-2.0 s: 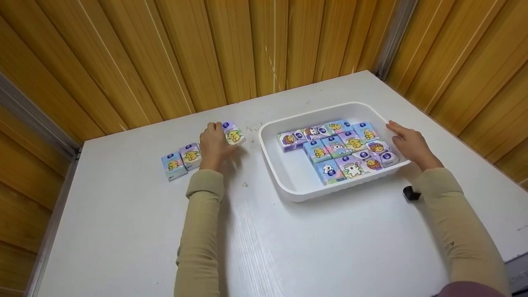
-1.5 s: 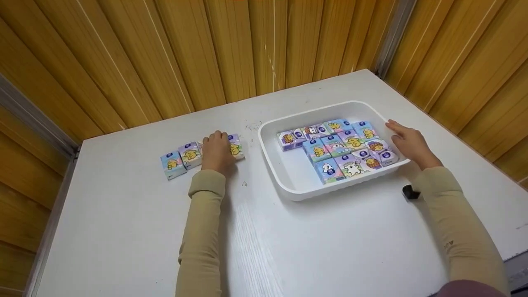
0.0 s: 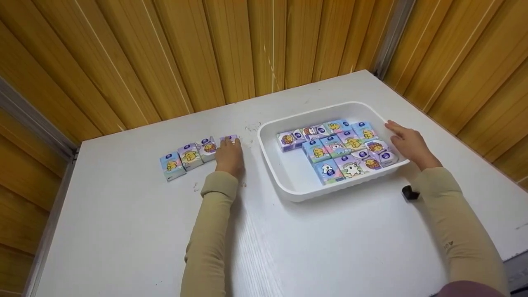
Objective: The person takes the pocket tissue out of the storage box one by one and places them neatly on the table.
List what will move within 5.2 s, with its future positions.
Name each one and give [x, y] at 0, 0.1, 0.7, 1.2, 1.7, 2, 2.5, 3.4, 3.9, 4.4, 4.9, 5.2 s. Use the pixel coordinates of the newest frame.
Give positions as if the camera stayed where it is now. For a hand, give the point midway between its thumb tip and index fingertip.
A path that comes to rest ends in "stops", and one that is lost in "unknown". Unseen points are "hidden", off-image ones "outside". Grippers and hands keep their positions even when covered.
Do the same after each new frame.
purple tissue pack with yellow cartoon: [231, 144] [231, 144] [229, 151] [225, 163] [217, 165] [213, 164] [212, 166] [216, 166] stops
left hand: [240, 148] [239, 149] [245, 160] [243, 172] [236, 171] [232, 170] [237, 162] [285, 150] [298, 156] [321, 177] [324, 178] [325, 179]

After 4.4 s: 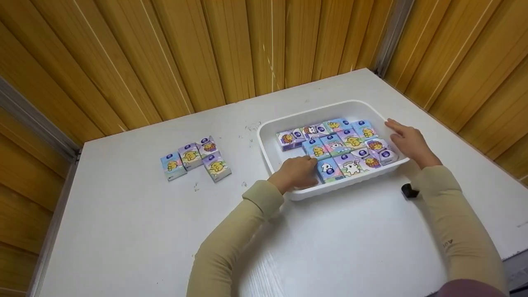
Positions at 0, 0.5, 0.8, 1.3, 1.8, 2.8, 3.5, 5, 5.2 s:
blue tissue pack with white cartoon: [328, 170] [328, 170] [329, 169] [329, 170] [330, 170] [331, 171] [325, 171] [239, 152] [222, 157]
left hand: [321, 176] [324, 177] [325, 177] [325, 178] [332, 174] [330, 178] [324, 176] [241, 156] [223, 160]

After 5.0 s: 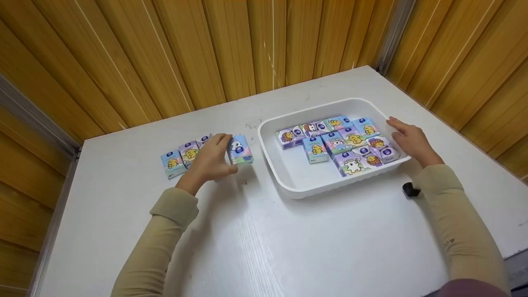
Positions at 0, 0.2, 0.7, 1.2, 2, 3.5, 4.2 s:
blue tissue pack with white cartoon: [239, 149] [222, 154] [198, 169] [200, 176] [200, 172] stops
left hand: [241, 153] [223, 158] [199, 172] [201, 180] [200, 177] [305, 153] [311, 154]

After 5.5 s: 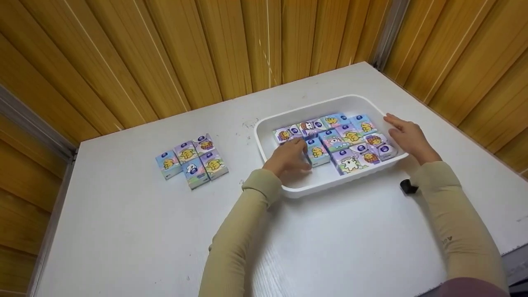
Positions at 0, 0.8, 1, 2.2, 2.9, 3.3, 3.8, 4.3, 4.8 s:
blue tissue pack with yellow cartoon: [317, 152] [320, 153] [320, 153] [305, 147] [276, 140] [260, 142] [242, 148] [223, 157] [202, 159]
left hand: [313, 164] [320, 162] [320, 161] [305, 148] [278, 143] [263, 145] [244, 151] [225, 160] [204, 161]

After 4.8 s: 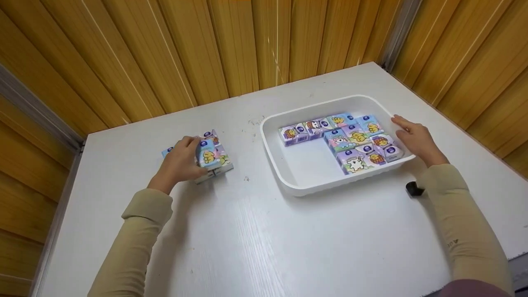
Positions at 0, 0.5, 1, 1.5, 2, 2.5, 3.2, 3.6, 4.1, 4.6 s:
blue tissue pack with yellow cartoon: [208, 154] [191, 162] [175, 171] [180, 175] stops
left hand: [210, 157] [192, 164] [175, 173] [180, 177] [182, 176] [188, 167] [260, 150] [282, 158] stops

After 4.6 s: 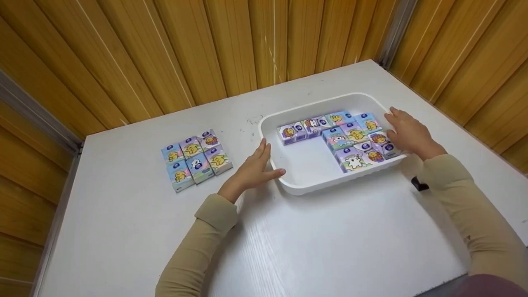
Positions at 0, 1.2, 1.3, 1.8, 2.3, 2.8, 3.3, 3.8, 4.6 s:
purple tissue pack with lion cartoon: [291, 131] [285, 134] [281, 137] stops
purple tissue pack with rainbow cartoon: [316, 124] [309, 126] [305, 128] stops
blue tissue pack with yellow cartoon: [339, 118] [331, 119] [326, 120] stops
blue and pink tissue pack: [337, 138] [326, 141] [320, 143] [306, 148] [301, 149] stops
purple tissue pack with yellow cartoon: [355, 133] [343, 135] [338, 136] [326, 141] stops
blue tissue pack with yellow cartoon: [370, 124] [357, 123] [352, 124] [347, 127] stops
purple tissue pack with white cartoon: [351, 160] [343, 162] [338, 164] [314, 171] [303, 173] stops
purple tissue pack with lion cartoon: [371, 153] [363, 154] [359, 156] [337, 165] [326, 168] stops
purple tissue pack with lion cartoon: [384, 144] [379, 149] [375, 152] [354, 159] [345, 162] stops
right hand: [389, 126] [362, 136] [358, 138] [343, 147] [339, 150] [353, 139] [389, 130] [399, 125] [399, 124]

